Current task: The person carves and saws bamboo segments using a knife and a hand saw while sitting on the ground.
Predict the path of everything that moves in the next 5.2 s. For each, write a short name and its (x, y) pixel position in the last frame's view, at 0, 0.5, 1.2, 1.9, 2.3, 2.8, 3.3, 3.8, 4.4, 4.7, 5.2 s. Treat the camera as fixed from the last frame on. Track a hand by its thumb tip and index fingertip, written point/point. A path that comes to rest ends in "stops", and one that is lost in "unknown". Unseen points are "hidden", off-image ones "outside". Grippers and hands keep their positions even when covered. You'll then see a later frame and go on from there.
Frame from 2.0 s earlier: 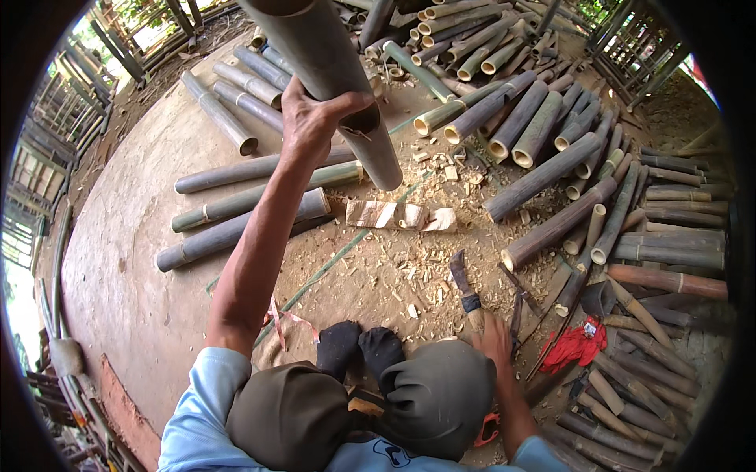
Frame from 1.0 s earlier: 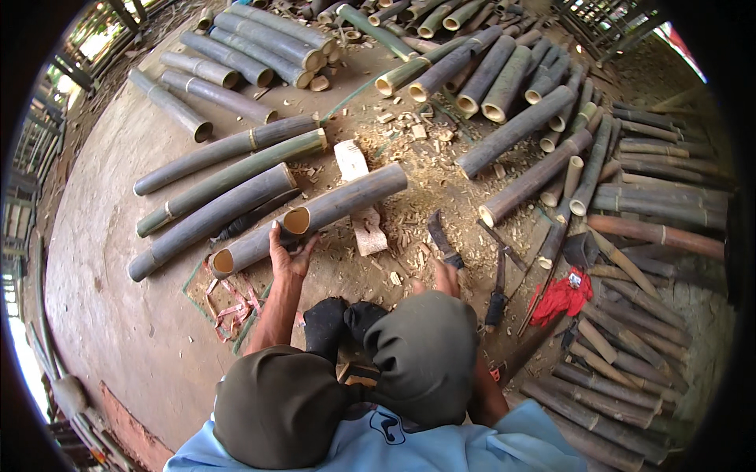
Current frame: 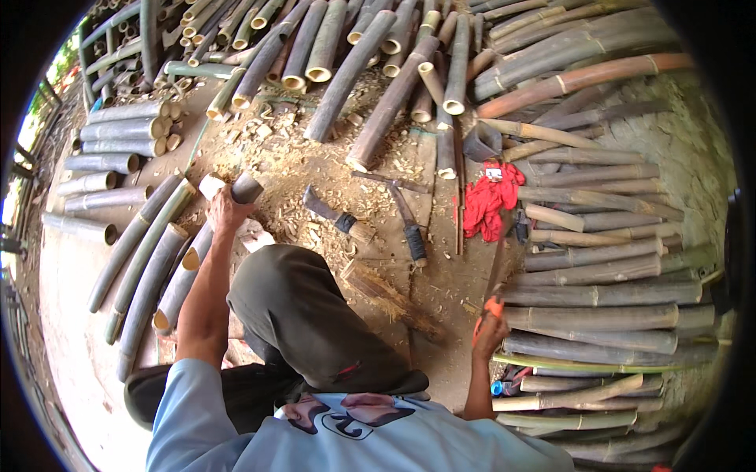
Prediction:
notched bamboo segment: (198, 250) (210, 247) (212, 250) (215, 249) (213, 249) (213, 246) (213, 245) (216, 241) (210, 246) (212, 242) (215, 240)
orange-handled hand saw: (495, 287) (287, 207) (256, 219) (260, 227) (271, 234) (280, 234) (262, 211) (214, 171) (237, 202) (211, 170) (214, 169)
left hand: (265, 205)/(243, 187) (255, 191)/(244, 187) (257, 184)/(253, 193) (269, 215)/(249, 192) (262, 211)/(245, 194) stops
right hand: (495, 314)/(496, 311) (358, 255)/(363, 228) (314, 246)/(317, 222) (319, 258)/(315, 238) (326, 260)/(319, 246) (333, 266)/(327, 248) (331, 251)/(325, 234) (284, 209)/(282, 192) (300, 236)/(299, 215) (280, 204)/(280, 188) (278, 206)/(277, 191)

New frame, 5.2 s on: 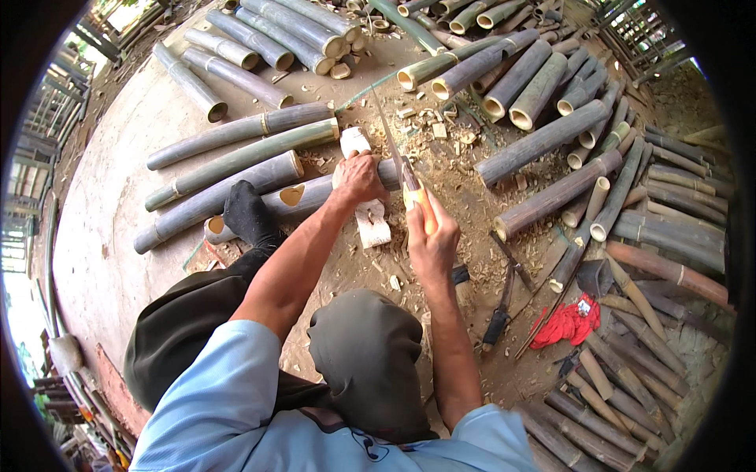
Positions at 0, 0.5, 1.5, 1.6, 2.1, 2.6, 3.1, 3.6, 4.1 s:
notched bamboo segment: (310, 195) (305, 197) (303, 197) (298, 198) stops
orange-handled hand saw: (403, 169) (399, 166) (402, 186) (419, 267) (422, 283) (428, 297) (420, 282) (415, 266) (407, 252)
left hand: (382, 199)/(372, 170) (382, 194)/(373, 168) (381, 197)/(369, 168) (373, 193)/(364, 167) (371, 186)/(362, 166) stops
right hand: (414, 226)/(419, 208) (415, 216)/(417, 205) (412, 230)/(417, 215) (429, 305)/(438, 278) (438, 328)/(439, 302) (437, 332)/(439, 308) (432, 319)/(439, 296) (422, 300)/(426, 279) (417, 282)/(416, 267)

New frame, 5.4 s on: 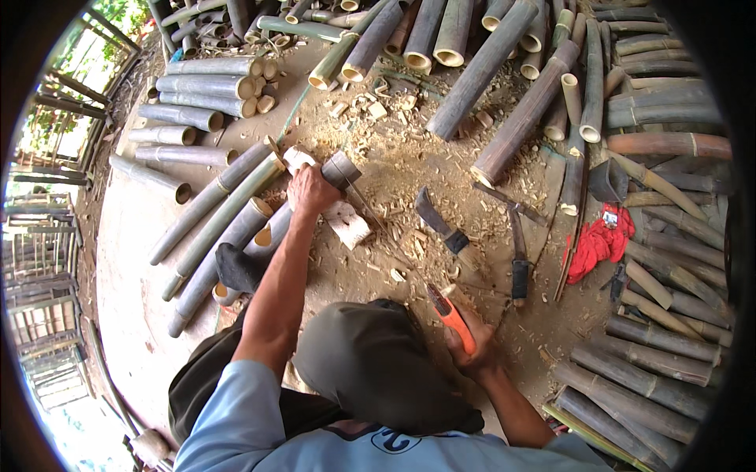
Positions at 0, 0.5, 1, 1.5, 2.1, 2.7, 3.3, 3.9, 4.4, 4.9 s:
notched bamboo segment: (281, 222) (278, 223) (277, 219) (282, 220) (275, 221) (283, 219) (282, 224) (282, 224) (282, 232) (288, 237)
orange-handled hand saw: (413, 267) (412, 264) (408, 257) (420, 272) (422, 267) (419, 173) (538, 283) (548, 245) stops
left hand: (331, 184)/(316, 175) (338, 186)/(316, 172) (336, 187)/(317, 172) (341, 190)/(320, 173) (339, 189)/(322, 158) (345, 188)/(318, 153) (224, 161)/(210, 135) (306, 277)/(305, 261) (299, 250)/(271, 218) (288, 259)/(254, 231)
right hand: (432, 301)/(429, 272) (436, 298)/(435, 272) (432, 292)/(428, 267) (439, 314)/(443, 288) (461, 326)/(461, 299) (455, 250)/(463, 202) (515, 350)/(537, 330) unknown

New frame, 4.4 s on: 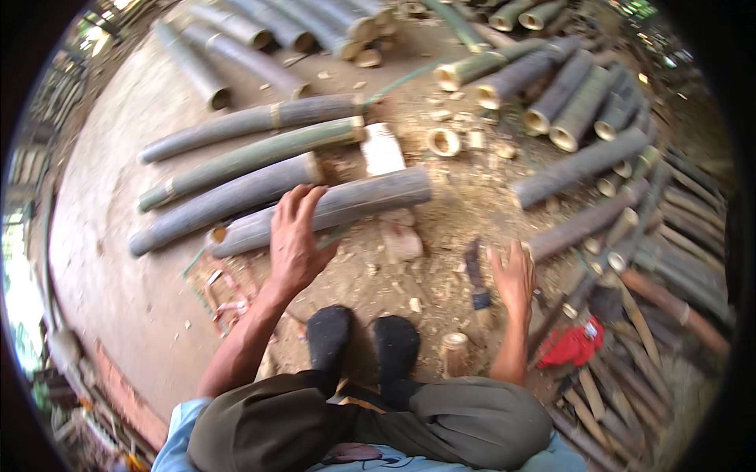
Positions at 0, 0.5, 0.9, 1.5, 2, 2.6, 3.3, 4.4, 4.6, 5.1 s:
notched bamboo segment: (324, 209) (320, 213) (304, 243) (346, 253) (343, 254) (352, 263) (376, 269) (368, 261) (365, 263) (360, 265)
pale wooden support block: (392, 192) (392, 192) (428, 145) (460, 115) stops
plain gray bamboo segment: (224, 203) (224, 203) (224, 203) (224, 203) (211, 192) (165, 130) (344, 236) (351, 234) (348, 234) (335, 234)
left hand: (334, 240)/(327, 192) (310, 238)/(287, 189) (273, 282)/(264, 246) (190, 211)/(203, 230) (179, 191)/(183, 195) (181, 132)/(177, 110) (326, 253)/(329, 215) (332, 283)/(344, 218) (334, 284)/(337, 215) (334, 283)/(331, 214)
right hand: (498, 252)/(507, 249) (459, 274)/(488, 251) (417, 199)/(443, 186) (465, 227)/(477, 212) (457, 246)/(465, 233) (456, 259)/(455, 260) (477, 266)/(481, 252) (466, 252)/(476, 235) (485, 273)/(501, 258) (472, 280)/(466, 276)

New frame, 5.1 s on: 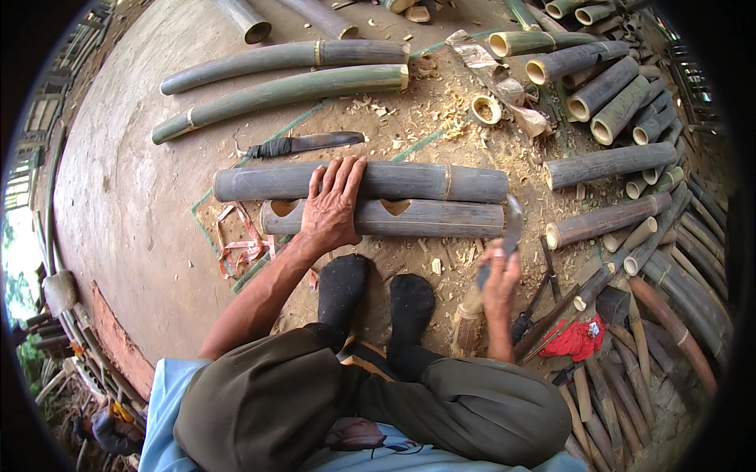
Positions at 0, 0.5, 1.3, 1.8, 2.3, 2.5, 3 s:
notched bamboo segment: (383, 218) (380, 221) (383, 222) (382, 221) (380, 217) (361, 220) (362, 218)
curved knife with wooden handle: (495, 260) (375, 235) (392, 253) (412, 245) (371, 267) (282, 274) (248, 268)
plain gray bamboo segment: (363, 181) (357, 183) (361, 183) (363, 183) (358, 178) (349, 180) (346, 181)
left hand: (352, 234)/(360, 160) (354, 222)/(363, 165) (355, 221)/(364, 163) (354, 228)/(365, 165) (346, 231)/(348, 161) (298, 233)/(284, 160) (282, 236)/(268, 164)
right hand: (495, 250)/(489, 245) (400, 252)/(404, 236) (411, 251)/(414, 243) (424, 246)/(428, 240) (416, 245)/(417, 239) (366, 246)/(369, 236) (337, 245)/(342, 236)

